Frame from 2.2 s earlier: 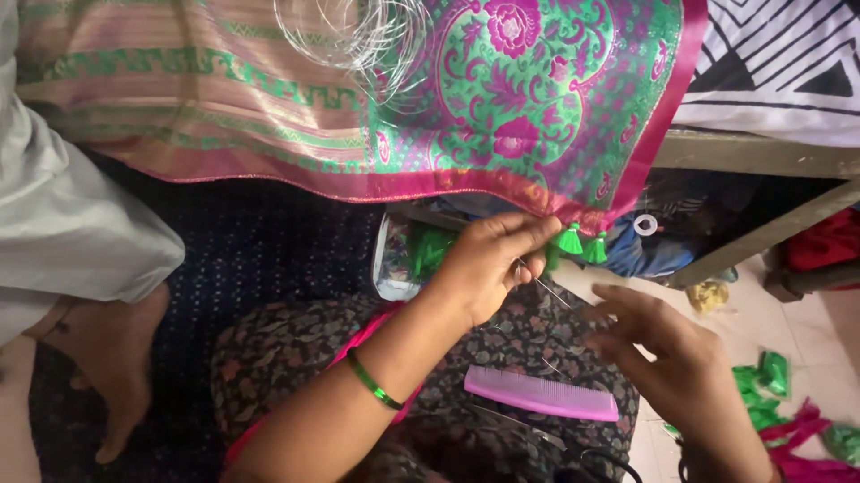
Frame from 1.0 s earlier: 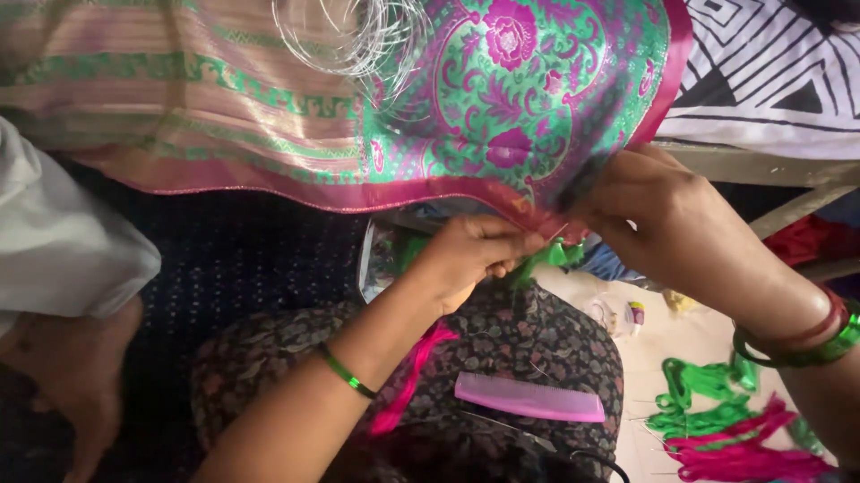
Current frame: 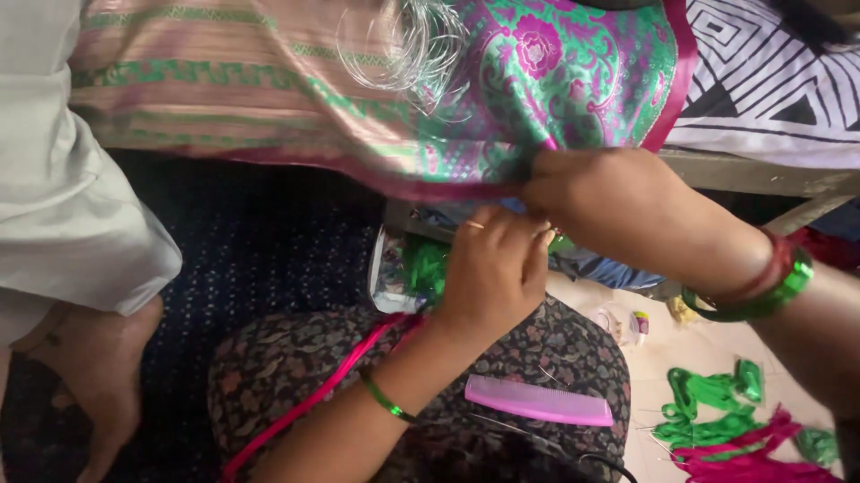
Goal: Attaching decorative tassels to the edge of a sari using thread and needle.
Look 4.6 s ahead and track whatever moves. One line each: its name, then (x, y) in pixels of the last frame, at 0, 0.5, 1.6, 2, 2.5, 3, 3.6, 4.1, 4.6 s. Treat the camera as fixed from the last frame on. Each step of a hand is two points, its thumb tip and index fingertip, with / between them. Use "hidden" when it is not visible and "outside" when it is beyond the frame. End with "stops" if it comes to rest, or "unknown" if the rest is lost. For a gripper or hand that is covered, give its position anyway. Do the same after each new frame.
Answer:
green thread bundle with needle: hidden hidden (540, 285) (541, 279) (541, 272) (542, 264) (542, 264) (550, 268) (559, 273)
left hand: (544, 241)/(544, 229) (543, 248)/(544, 251) (549, 262)/(551, 254) (548, 255)/(536, 254) (547, 248)/(543, 242) (535, 232)/(529, 234) (549, 242)/(540, 240) (573, 263)/(569, 253) (548, 257)/(547, 254)
right hand: (556, 211)/(537, 198) (592, 264)/(585, 254) (609, 268)/(596, 250) (558, 235)/(548, 224) (568, 241)/(571, 238) (568, 240)/(562, 243) (576, 246)/(574, 250) (601, 276)/(592, 265) (580, 254)/(584, 229)

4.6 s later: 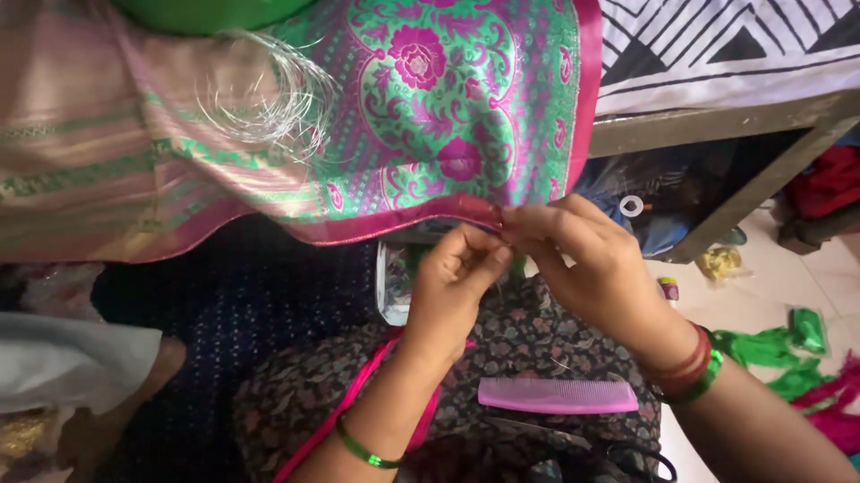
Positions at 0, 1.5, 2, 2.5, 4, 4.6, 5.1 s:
left hand: (505, 251)/(503, 248) (513, 241)/(538, 215) (497, 218)/(493, 221) (533, 239)/(529, 227) (518, 252)/(513, 243) (497, 233)/(489, 231) (494, 250)/(490, 249)
right hand: (522, 245)/(514, 221) (552, 253)/(551, 240) (561, 242)/(529, 233) (558, 244)/(556, 234) (567, 256)/(579, 228) (560, 240)/(564, 239) (534, 259)/(536, 254)

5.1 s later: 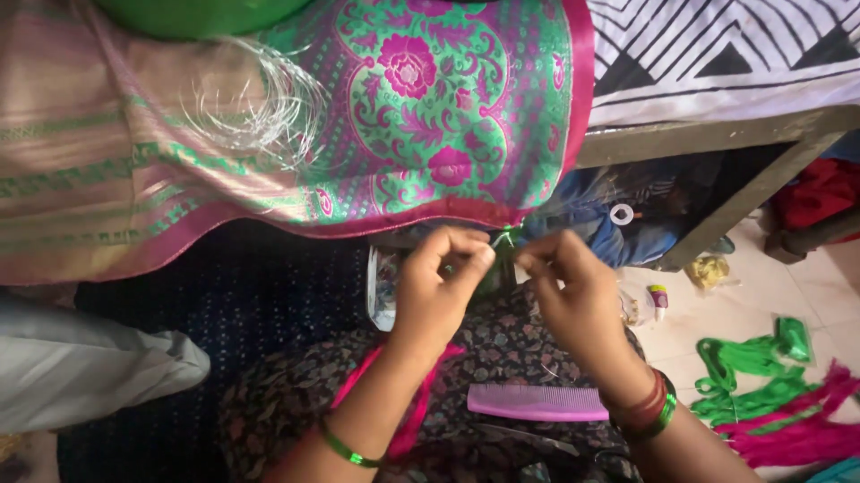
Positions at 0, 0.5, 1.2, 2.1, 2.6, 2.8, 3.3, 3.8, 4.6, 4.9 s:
green and pink patterned sari: (331, 152) (330, 147) (323, 149) (309, 149) (311, 145) (306, 145) (311, 145) (293, 146) (299, 153) (299, 153)
large black-handled scissors: (568, 449) (568, 449) (628, 457) (583, 326) (617, 337) (638, 298) (618, 261) (601, 248) (586, 252) (593, 307)
green thread bundle with needle: (500, 268) (500, 268) (500, 268) (500, 268) (500, 268) (484, 237) (476, 248) (477, 262) (470, 273) (449, 284)
left hand: (488, 250)/(483, 250) (496, 259)/(490, 258) (479, 231)/(477, 237) (466, 239)/(466, 242) (492, 212)/(486, 191) (492, 207)/(495, 203) (478, 230)/(494, 232) (480, 241)/(495, 247) (478, 246)/(488, 249) (449, 258)/(459, 260)
right hand: (528, 259)/(530, 254) (570, 427)/(559, 403) (669, 466)/(648, 460) (634, 396)/(632, 392) (638, 391)/(650, 378) (680, 372)/(696, 344) (654, 329)/(671, 279) (647, 313)/(660, 267) (630, 307)/(632, 273) (631, 373)/(634, 329)

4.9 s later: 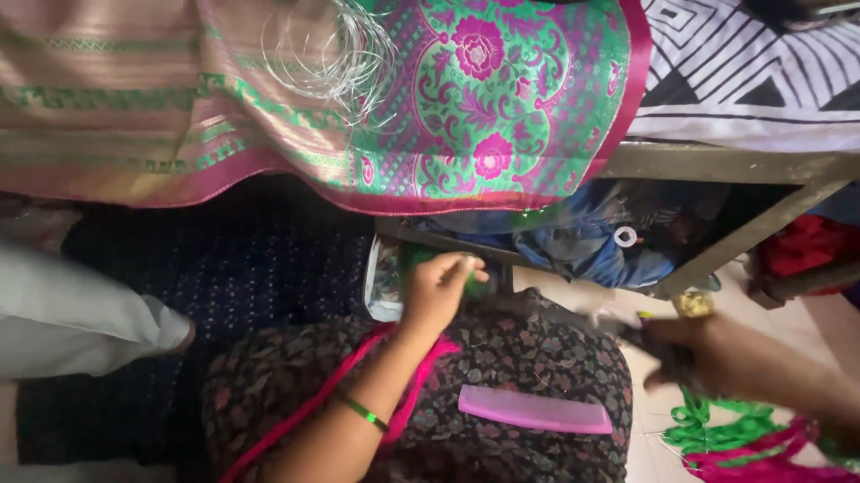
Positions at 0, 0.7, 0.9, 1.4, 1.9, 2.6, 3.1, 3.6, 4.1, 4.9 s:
green and pink patterned sari: (382, 119) (382, 119) (382, 119) (393, 133) (419, 142) (419, 142) (419, 142) (395, 140) (400, 161) (400, 161)
large black-handled scissors: (605, 323) (543, 446) stops
green thread bundle with needle: (473, 283) (474, 272) (471, 272) (604, 335) (601, 335) (610, 332) (642, 316) (599, 339) (564, 357) (261, 428)
left hand: (472, 258)/(480, 261) (456, 245)/(472, 247) (468, 253)/(476, 238) (549, 227)/(572, 230) (515, 312)/(502, 235) (566, 346)/(566, 307) (525, 332)/(518, 321) (563, 227)/(577, 224) (567, 370)/(576, 330) (243, 444)/(233, 435)
right hand: (642, 391)/(647, 349) (495, 311)/(472, 300) (497, 273)/(487, 266) (605, 308)/(622, 266) (621, 315)/(644, 270) (597, 332)/(595, 319) (708, 280)/(708, 277) (639, 317)/(643, 311) (599, 358)/(594, 347) (324, 384)/(320, 377)

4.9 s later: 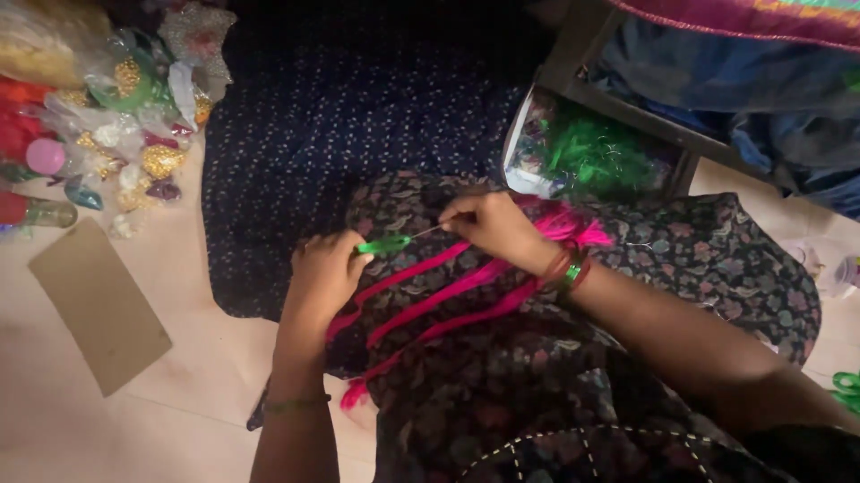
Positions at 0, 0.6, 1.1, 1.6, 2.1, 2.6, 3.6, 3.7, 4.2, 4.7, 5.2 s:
green and pink patterned sari: (766, 16) (766, 16) outside outside outside stops
green thread bundle with needle: (384, 246) (409, 245) stops
left hand: (367, 253)/(361, 243) (713, 125)/(729, 67) outside (810, 89)/(838, 99) (648, 224)/(660, 227) (601, 218)/(612, 222) (780, 372)/(840, 337) (768, 361)/(811, 346) (689, 307)/(676, 305) (712, 275)/(722, 258) (744, 362)/(789, 350)
right hand: (450, 224)/(447, 216) (665, 265)/(665, 264) (710, 302)/(711, 293) (760, 349)/(767, 335) (806, 406)/(810, 403) (795, 439)/(805, 433) outside outside outside outside (820, 384)/(835, 368)

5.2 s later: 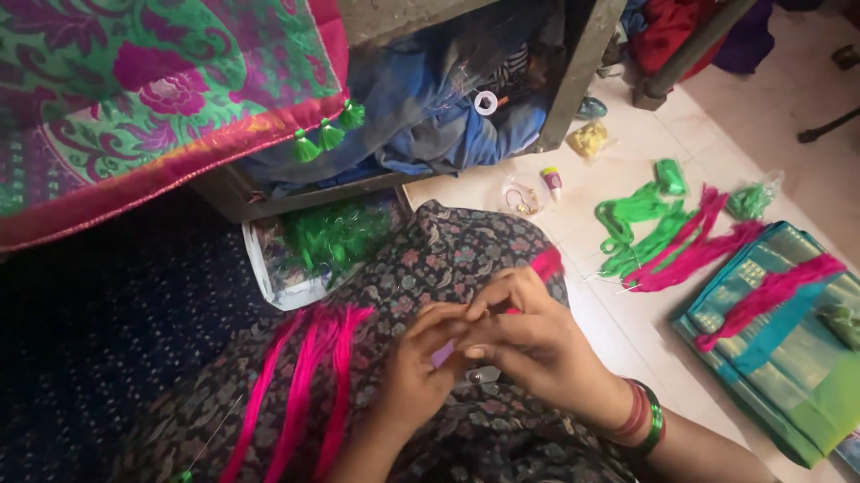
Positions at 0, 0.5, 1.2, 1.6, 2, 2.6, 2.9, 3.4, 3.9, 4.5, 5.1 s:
pink plastic comb: (443, 353) (443, 353) (443, 353) (476, 353) (497, 251) (558, 245) (495, 291) (533, 259) (560, 251) (393, 387) (362, 380)
pink thread bundle with needle: (517, 306) (462, 322) (456, 279) (457, 277) (457, 282) (469, 293) (466, 303) (452, 305) (399, 305) (55, 403) (435, 150)
left hand: (464, 354)/(471, 326) (392, 301)/(398, 298) (347, 308)/(353, 305) (352, 305)/(351, 303) (360, 309)/(367, 307) (366, 327)/(367, 336) (369, 331)/(370, 338) (359, 339)/(359, 345) (260, 335)/(262, 343) (288, 352)/(276, 354) (368, 267)/(368, 272)
right hand: (472, 358)/(465, 342) (473, 343)/(461, 321) (567, 264)/(562, 251) (520, 344)/(513, 328) (539, 297)/(542, 265) (577, 288)/(582, 272) (560, 314)/(554, 280) (574, 308)/(563, 284) (590, 296)/(588, 269) (458, 334)/(434, 307) outside

